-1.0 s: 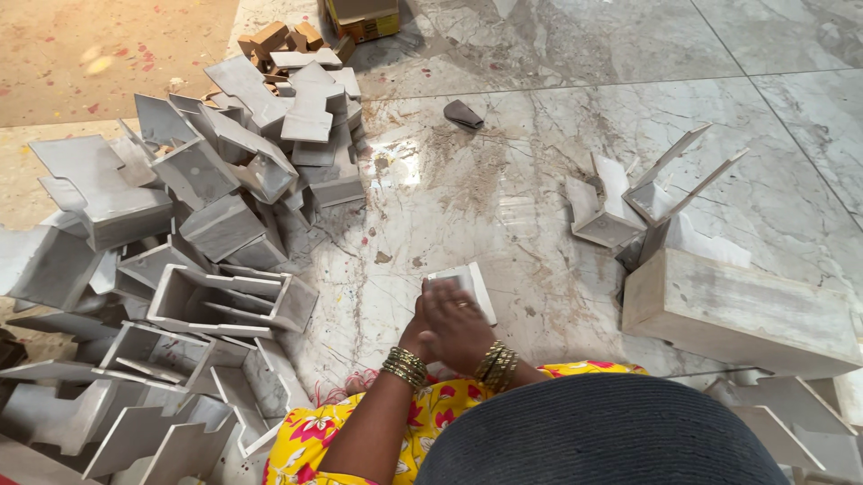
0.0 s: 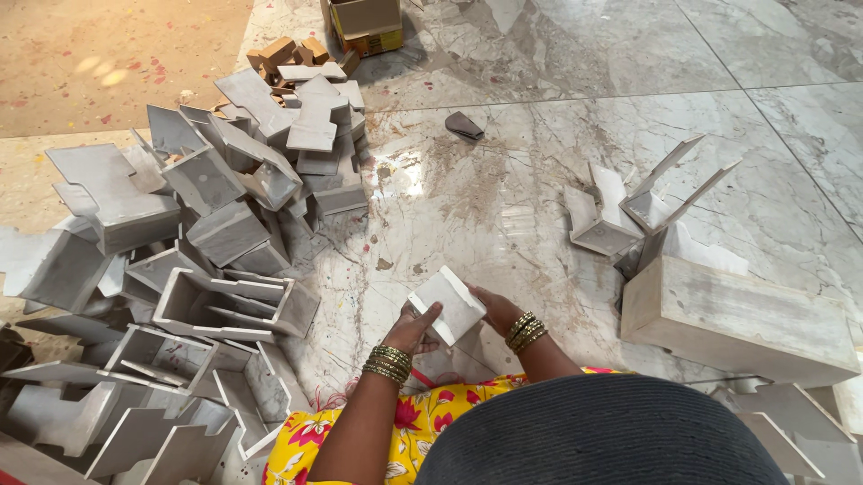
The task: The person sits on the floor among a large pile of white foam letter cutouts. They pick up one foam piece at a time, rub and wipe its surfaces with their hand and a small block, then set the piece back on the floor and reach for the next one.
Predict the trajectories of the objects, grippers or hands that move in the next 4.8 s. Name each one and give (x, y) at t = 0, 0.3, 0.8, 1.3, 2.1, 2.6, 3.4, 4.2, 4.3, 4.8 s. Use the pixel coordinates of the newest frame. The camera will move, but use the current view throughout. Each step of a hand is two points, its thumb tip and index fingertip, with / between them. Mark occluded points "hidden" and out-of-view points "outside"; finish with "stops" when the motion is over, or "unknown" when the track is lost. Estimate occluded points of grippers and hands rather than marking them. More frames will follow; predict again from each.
white U-shaped foam piece: (446, 306) (435, 311) (426, 316) (431, 316) (425, 321) (438, 313) (423, 306) (442, 311) stops
left hand: (441, 303)/(422, 298) (435, 309)/(421, 296) (412, 288)/(380, 290) (445, 318)/(400, 272) (420, 294)/(399, 275) (452, 354)/(417, 274) (446, 310)/(392, 281) (459, 321)/(420, 275) (445, 308)/(400, 278) (441, 304)/(400, 281)
right hand: (470, 279)/(455, 279) (454, 289)/(448, 276) (443, 291)/(449, 277) (442, 295)/(444, 272) (431, 307)/(432, 280) (452, 289)/(453, 279) (441, 311)/(442, 276) (473, 302)/(456, 274) (474, 301)/(454, 273) (484, 301)/(469, 273)

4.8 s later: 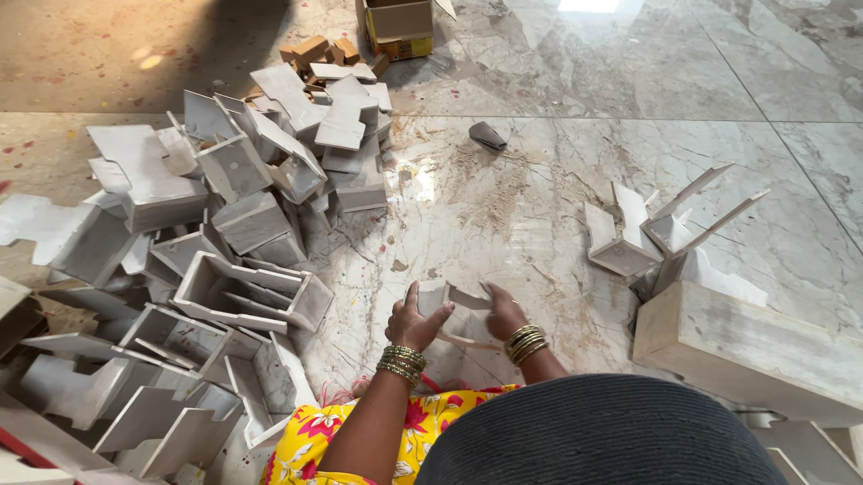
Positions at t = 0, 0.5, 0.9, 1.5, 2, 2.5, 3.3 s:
white U-shaped foam piece: (450, 310) (449, 306) (447, 302) (427, 298) (428, 292) (424, 298) (427, 300)
left hand: (453, 309)/(414, 282) (454, 313)/(412, 278) (455, 310)/(411, 280) (435, 297)/(385, 289) (431, 294)/(381, 287) (425, 295)/(376, 289) (422, 295)/(372, 295)
right hand: (495, 310)/(482, 281) (490, 315)/(485, 281) (489, 310)/(481, 278) (449, 339)/(434, 311) (469, 333)/(459, 293) (471, 332)/(455, 318) (487, 309)/(485, 288)

